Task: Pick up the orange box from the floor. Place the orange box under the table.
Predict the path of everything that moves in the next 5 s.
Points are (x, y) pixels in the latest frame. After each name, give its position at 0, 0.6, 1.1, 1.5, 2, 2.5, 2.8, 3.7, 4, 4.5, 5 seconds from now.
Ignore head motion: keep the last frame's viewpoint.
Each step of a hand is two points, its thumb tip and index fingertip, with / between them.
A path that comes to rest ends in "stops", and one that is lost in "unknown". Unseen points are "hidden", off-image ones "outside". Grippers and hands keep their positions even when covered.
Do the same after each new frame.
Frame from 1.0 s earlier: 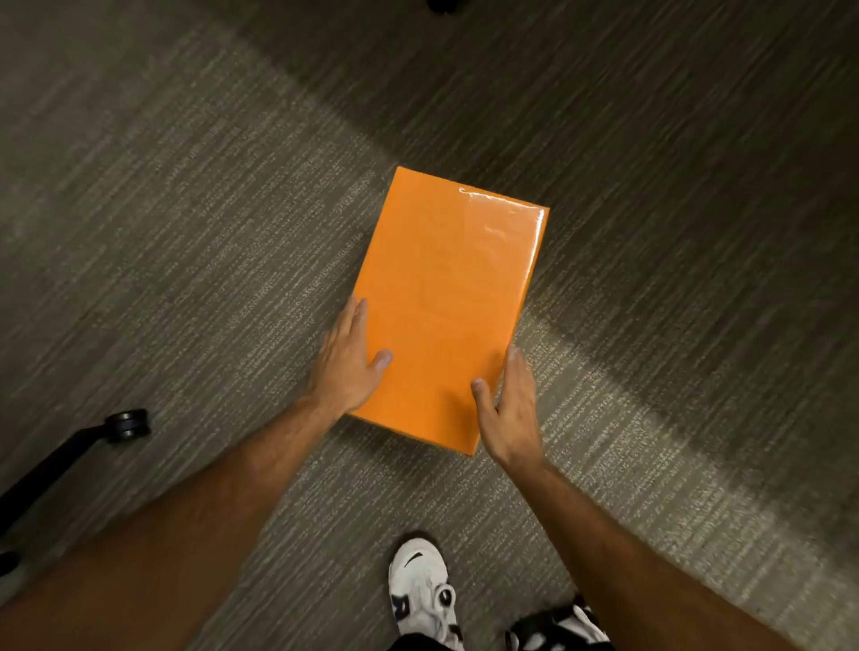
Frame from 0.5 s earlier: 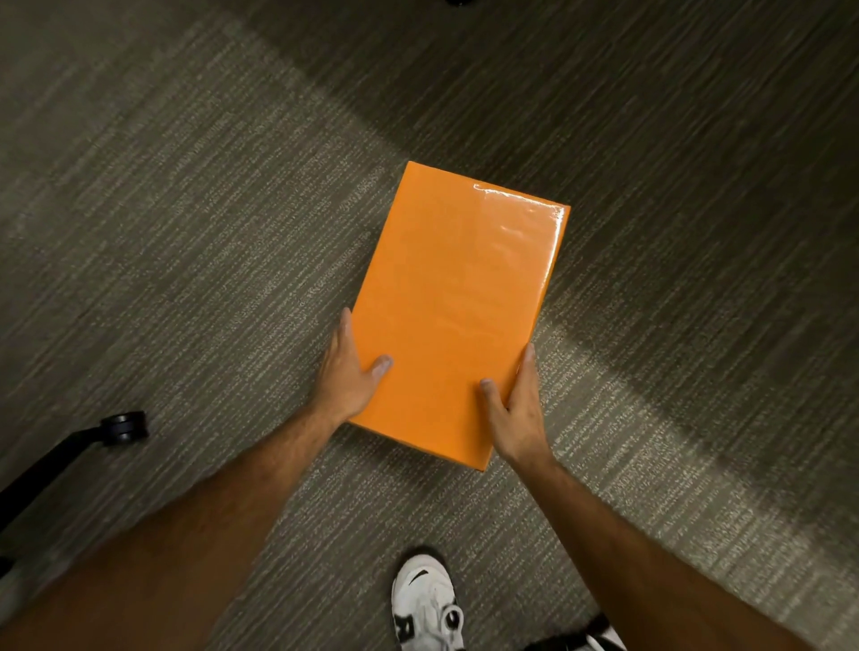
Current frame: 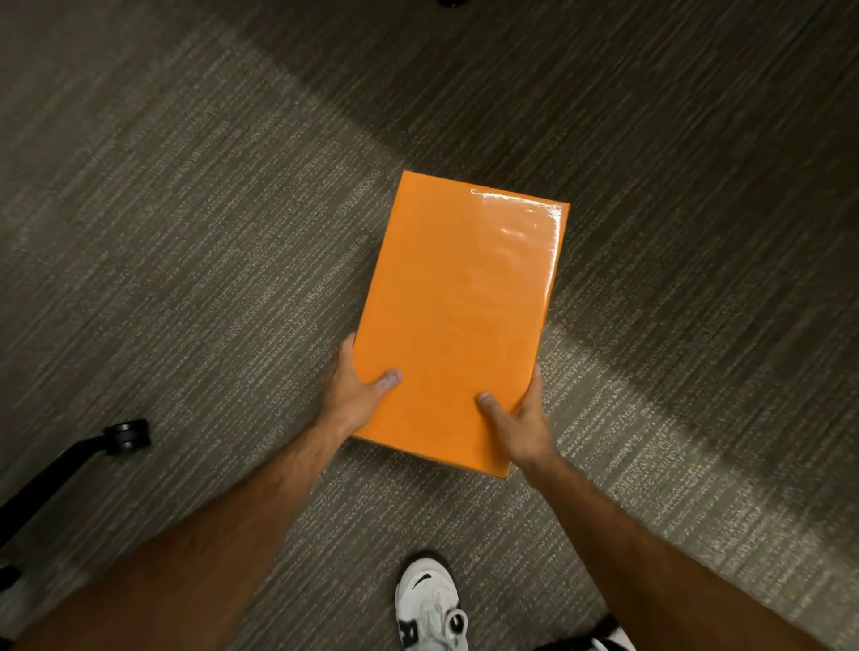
orange box: (459, 318) (641, 308) outside outside outside outside outside outside outside outside outside
left hand: (400, 373)/(358, 335) (539, 371)/(487, 308) (843, 266)/(733, 186) outside/(804, 77) outside outside outside outside outside outside outside
right hand: (478, 393)/(529, 355) (668, 428)/(723, 373) outside outside outside outside outside outside outside outside outside

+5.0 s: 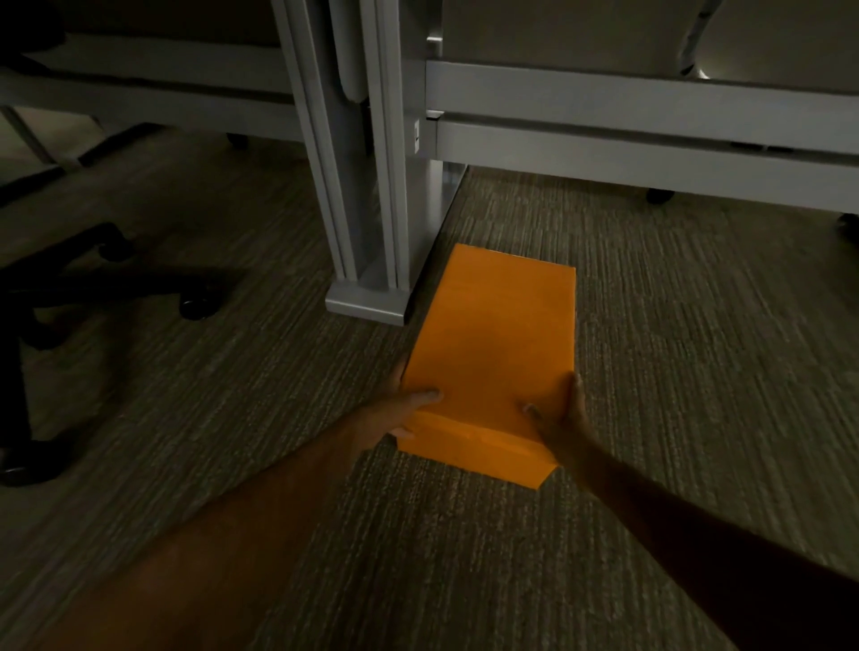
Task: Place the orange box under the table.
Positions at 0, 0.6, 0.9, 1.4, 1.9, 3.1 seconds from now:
orange box: (494, 354) (475, 307) (464, 320) (458, 325) (457, 325) (461, 315)
left hand: (446, 392)/(416, 355) (426, 330)/(395, 306) (418, 344)/(395, 320) (403, 359)/(383, 334) (399, 352)/(371, 328) (414, 382)/(385, 315)
right hand: (521, 404)/(578, 366) (503, 345)/(551, 320) (493, 358)/(535, 334) (491, 369)/(521, 345) (480, 370)/(526, 343) (487, 410)/(500, 332)

